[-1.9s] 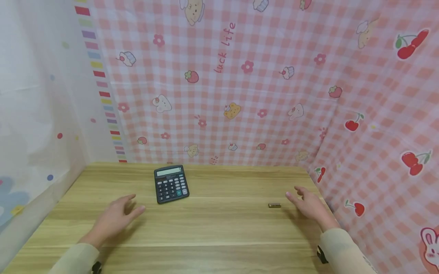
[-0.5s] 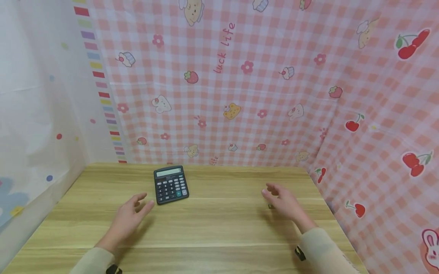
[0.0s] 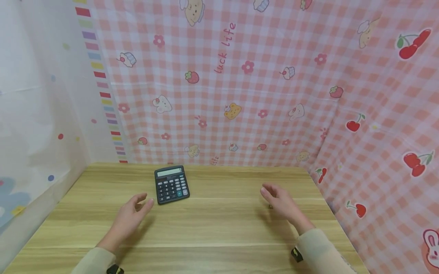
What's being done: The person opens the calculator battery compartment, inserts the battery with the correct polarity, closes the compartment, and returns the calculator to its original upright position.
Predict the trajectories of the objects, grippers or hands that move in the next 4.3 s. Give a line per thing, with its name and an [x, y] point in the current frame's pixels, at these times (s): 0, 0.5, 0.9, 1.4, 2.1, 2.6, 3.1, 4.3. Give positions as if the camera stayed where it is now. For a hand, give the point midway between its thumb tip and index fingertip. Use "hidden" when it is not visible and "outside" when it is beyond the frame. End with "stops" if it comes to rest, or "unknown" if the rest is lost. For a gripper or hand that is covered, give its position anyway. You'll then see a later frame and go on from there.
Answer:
right hand: [259, 184] [257, 185] [254, 186] [247, 186] [234, 189] [226, 189] [219, 190] [199, 187]

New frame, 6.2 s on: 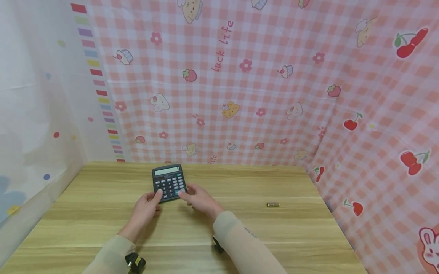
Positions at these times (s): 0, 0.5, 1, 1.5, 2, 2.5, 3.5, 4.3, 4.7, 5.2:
black desktop calculator: [169, 183] [170, 184] [172, 186] [176, 190] [178, 191] [179, 190] [182, 182] [186, 182] [188, 182] [191, 183]
left hand: [159, 188] [160, 188] [159, 188] [161, 189] [164, 191] [165, 192] [167, 188] [171, 186] [172, 187] [175, 188]
right hand: [184, 186] [185, 186] [188, 186] [190, 190] [194, 190] [194, 191] [198, 186] [203, 186] [205, 187] [208, 188]

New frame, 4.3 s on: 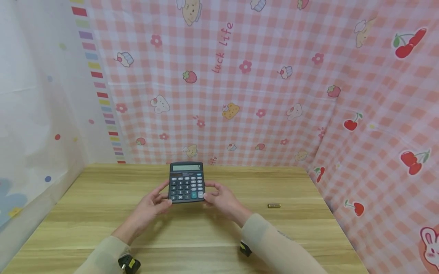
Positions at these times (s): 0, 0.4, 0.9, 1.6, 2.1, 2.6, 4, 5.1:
black desktop calculator: [187, 183] [189, 183] [192, 184] [198, 188] [200, 190] [203, 192] [208, 198] [206, 199]
left hand: [171, 187] [173, 188] [176, 189] [181, 192] [184, 195] [186, 196] [189, 201] [184, 198]
right hand: [203, 187] [206, 188] [209, 189] [215, 189] [217, 187] [220, 187] [223, 184] [226, 189]

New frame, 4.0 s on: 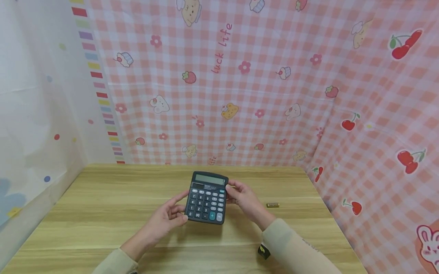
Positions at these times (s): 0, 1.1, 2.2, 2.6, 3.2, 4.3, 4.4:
left hand: [188, 200] [183, 198] [179, 198] [179, 197] [179, 194] [183, 202] [183, 201]

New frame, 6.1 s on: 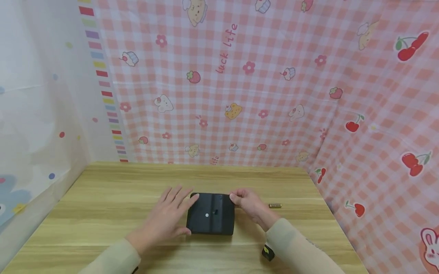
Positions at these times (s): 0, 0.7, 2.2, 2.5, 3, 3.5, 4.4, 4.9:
black desktop calculator: [211, 214] [207, 216] [204, 213] [203, 217] [202, 214] stops
left hand: [195, 211] [206, 218] [200, 210] [199, 213] [198, 209] [201, 205] [199, 208] [199, 209]
right hand: [227, 195] [223, 196] [215, 201] [213, 211] [212, 209] stops

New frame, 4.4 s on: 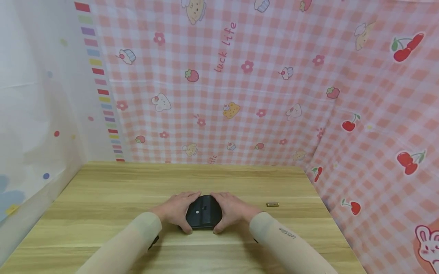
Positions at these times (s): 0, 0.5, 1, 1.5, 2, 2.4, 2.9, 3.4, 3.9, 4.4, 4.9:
right hand: [211, 207] [211, 207] [211, 202] [208, 204] [205, 208] [203, 213] stops

